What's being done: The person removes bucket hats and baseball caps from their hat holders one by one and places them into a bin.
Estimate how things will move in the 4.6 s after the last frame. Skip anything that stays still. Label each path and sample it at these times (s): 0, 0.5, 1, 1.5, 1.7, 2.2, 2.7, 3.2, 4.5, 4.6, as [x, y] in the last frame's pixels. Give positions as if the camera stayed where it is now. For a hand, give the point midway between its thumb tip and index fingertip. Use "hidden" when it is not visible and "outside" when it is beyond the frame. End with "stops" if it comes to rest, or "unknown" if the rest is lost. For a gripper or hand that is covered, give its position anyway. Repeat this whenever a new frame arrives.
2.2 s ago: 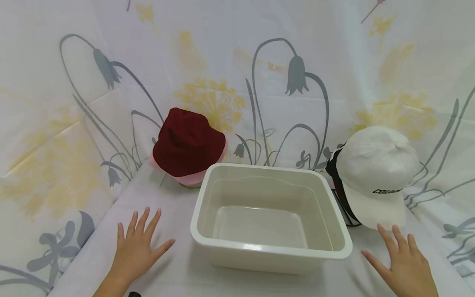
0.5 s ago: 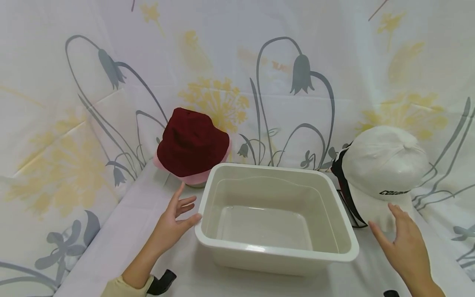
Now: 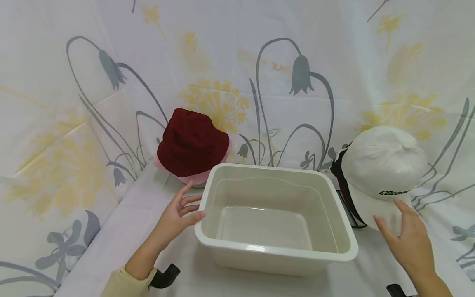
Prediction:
white baseball cap with black lettering: [383, 172] [383, 172] [383, 172] [383, 172] [383, 172] [383, 172] [382, 174] [382, 175] [398, 161] [399, 159]
right hand: [387, 207] [394, 197] [404, 190] [414, 180] [417, 176] [419, 166] [413, 163] [413, 168] [440, 152] [441, 151]

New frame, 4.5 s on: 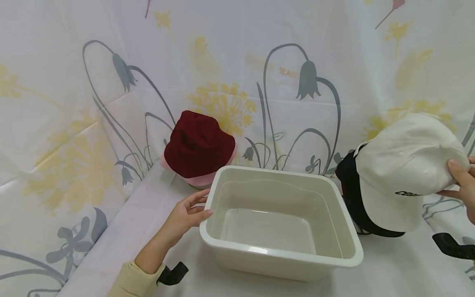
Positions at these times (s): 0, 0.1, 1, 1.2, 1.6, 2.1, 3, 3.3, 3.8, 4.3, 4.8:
white baseball cap with black lettering: [406, 167] [406, 165] [392, 160] [386, 158] [382, 154] [371, 150] [334, 151] [326, 153] [306, 159] [287, 170] [273, 183]
right hand: [450, 159] [450, 158] [438, 151] [432, 149] [430, 147] [417, 142] [378, 143] [368, 142] [346, 145] [321, 151] [301, 160]

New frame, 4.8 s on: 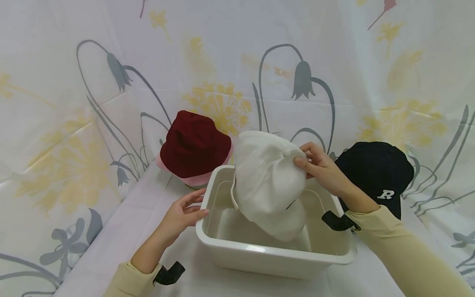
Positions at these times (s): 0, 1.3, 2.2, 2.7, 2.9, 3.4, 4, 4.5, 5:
white baseball cap with black lettering: [269, 182] [258, 209] [251, 218] [253, 221] [258, 228] [258, 228] [258, 228] [258, 228] [253, 233]
right hand: [296, 159] [271, 180] [263, 193] [261, 194] [261, 199] [259, 201] [262, 199] [255, 220] [247, 229]

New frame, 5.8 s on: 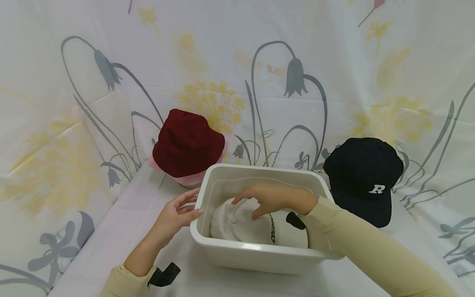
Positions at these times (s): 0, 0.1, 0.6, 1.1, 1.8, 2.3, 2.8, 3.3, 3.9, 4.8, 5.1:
right hand: [245, 211] [247, 209] [258, 206] [277, 210] [299, 226] [308, 228] [328, 223] [338, 217] [351, 208] [368, 194] [378, 192]

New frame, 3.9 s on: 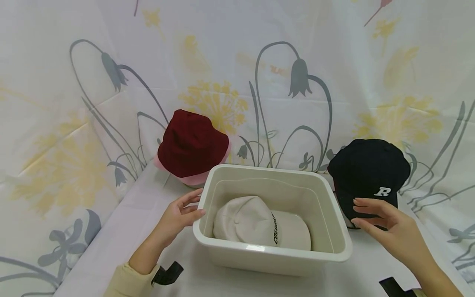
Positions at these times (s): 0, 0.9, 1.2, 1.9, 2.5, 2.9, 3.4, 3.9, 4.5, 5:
right hand: [355, 211] [373, 196] [384, 194] [396, 188] [403, 178] [405, 173] [401, 175] [403, 174] [405, 177] [411, 173]

